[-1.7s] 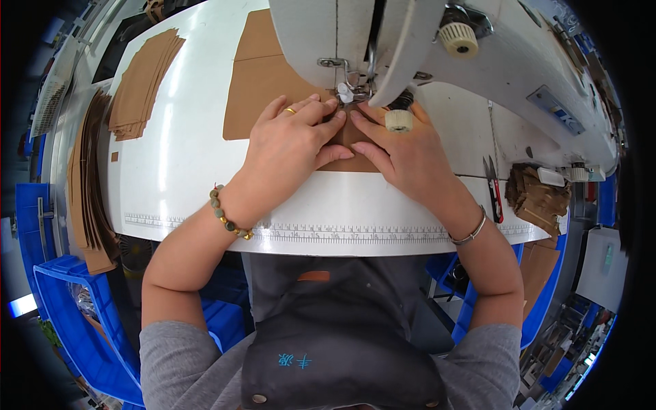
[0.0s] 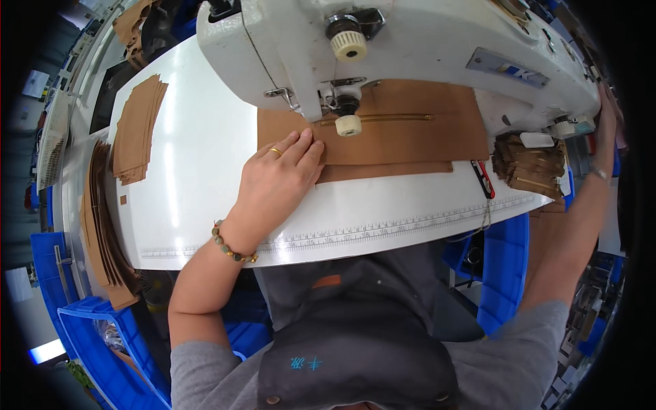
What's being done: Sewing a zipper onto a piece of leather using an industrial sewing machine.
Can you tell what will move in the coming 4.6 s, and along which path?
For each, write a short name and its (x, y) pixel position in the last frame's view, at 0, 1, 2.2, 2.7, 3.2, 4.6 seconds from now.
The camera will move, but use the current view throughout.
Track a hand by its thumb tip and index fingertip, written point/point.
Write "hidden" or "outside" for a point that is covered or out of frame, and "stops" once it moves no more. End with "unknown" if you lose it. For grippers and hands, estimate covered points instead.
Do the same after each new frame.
brown leather panel with gold zipper: (374, 128) (378, 124) (361, 132) (348, 134) (337, 122) (345, 130)
left hand: (314, 164)/(315, 145) (345, 140)/(357, 115) (295, 163)/(323, 140) (302, 172)/(319, 147) (285, 176)/(283, 151) (304, 171)/(304, 142)

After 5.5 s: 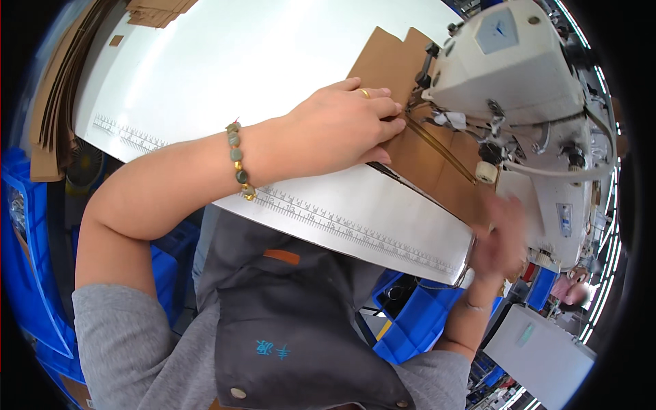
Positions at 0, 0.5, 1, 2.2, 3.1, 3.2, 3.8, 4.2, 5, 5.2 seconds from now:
brown leather panel with gold zipper: (428, 138) (431, 136) (432, 136) (428, 143) (433, 153) (434, 154) (434, 151) (436, 151) (390, 202) (376, 195)
left hand: (380, 155)/(397, 124) (386, 147)/(398, 125) (385, 143)/(396, 125) (380, 151)/(401, 124) (369, 145)/(386, 123) (371, 145)/(388, 122) (372, 136)/(384, 117) (374, 134)/(384, 116) (368, 119)/(383, 101) (357, 129)/(376, 108)
right hand: (460, 230)/(487, 194) (582, 262)/(579, 257) (583, 253)/(577, 249) (567, 274)/(568, 269) (396, 152)/(407, 134) (396, 151)/(408, 132) (393, 148)/(408, 124) (394, 148)/(408, 123) (385, 180)/(387, 168) (373, 175)/(396, 145)

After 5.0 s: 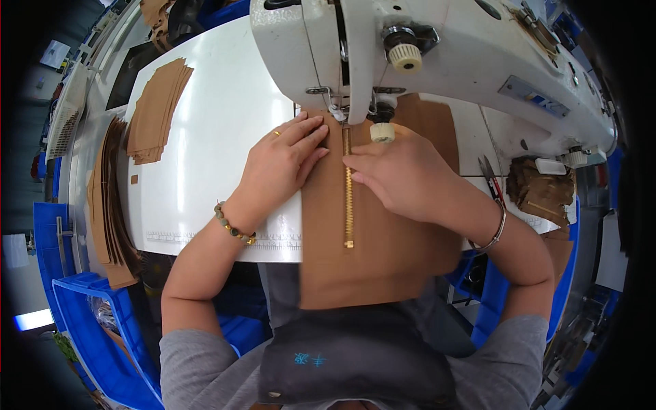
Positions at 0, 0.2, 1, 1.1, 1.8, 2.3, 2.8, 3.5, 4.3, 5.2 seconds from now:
brown leather panel with gold zipper: (377, 200) (362, 201) (378, 204) (379, 203) (375, 203) (376, 197) (379, 192) (372, 177) (371, 177) (395, 179)
left hand: (320, 146)/(323, 125) (319, 159)/(323, 133) (339, 195)/(336, 141) (336, 192)/(334, 140) (336, 197)/(338, 141) (339, 192)/(339, 136) (340, 184)/(337, 131) (326, 245)/(327, 237) (335, 256)/(339, 239) (354, 259)/(348, 248)
right hand: (358, 186)/(360, 174) (345, 187)/(353, 152) (357, 188)/(367, 142) (357, 189)/(369, 145) (351, 207)/(358, 143) (352, 201)/(359, 134) (356, 262)/(353, 198) (390, 258)/(373, 227) (394, 270)/(368, 236) (449, 229)/(425, 221)

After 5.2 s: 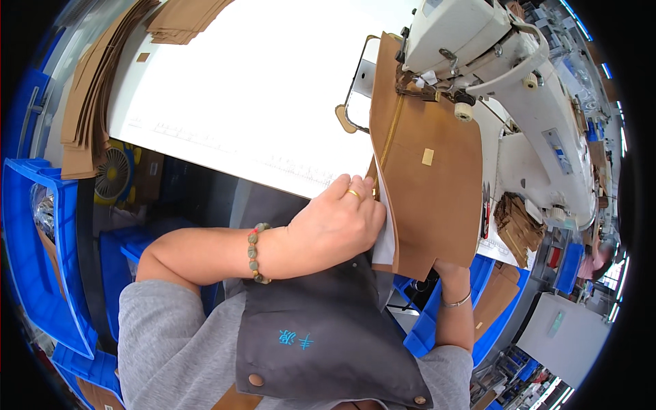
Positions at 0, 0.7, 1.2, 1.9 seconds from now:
brown leather panel with gold zipper: (422, 159) (422, 161) (406, 165) (400, 162)
left hand: (358, 217)/(357, 205) (349, 215)/(363, 194) (341, 226)/(363, 205) (321, 170)/(339, 153)
right hand: (446, 222)/(430, 207) (452, 127)/(444, 117) (495, 161)/(497, 153) (351, 229)/(362, 198)

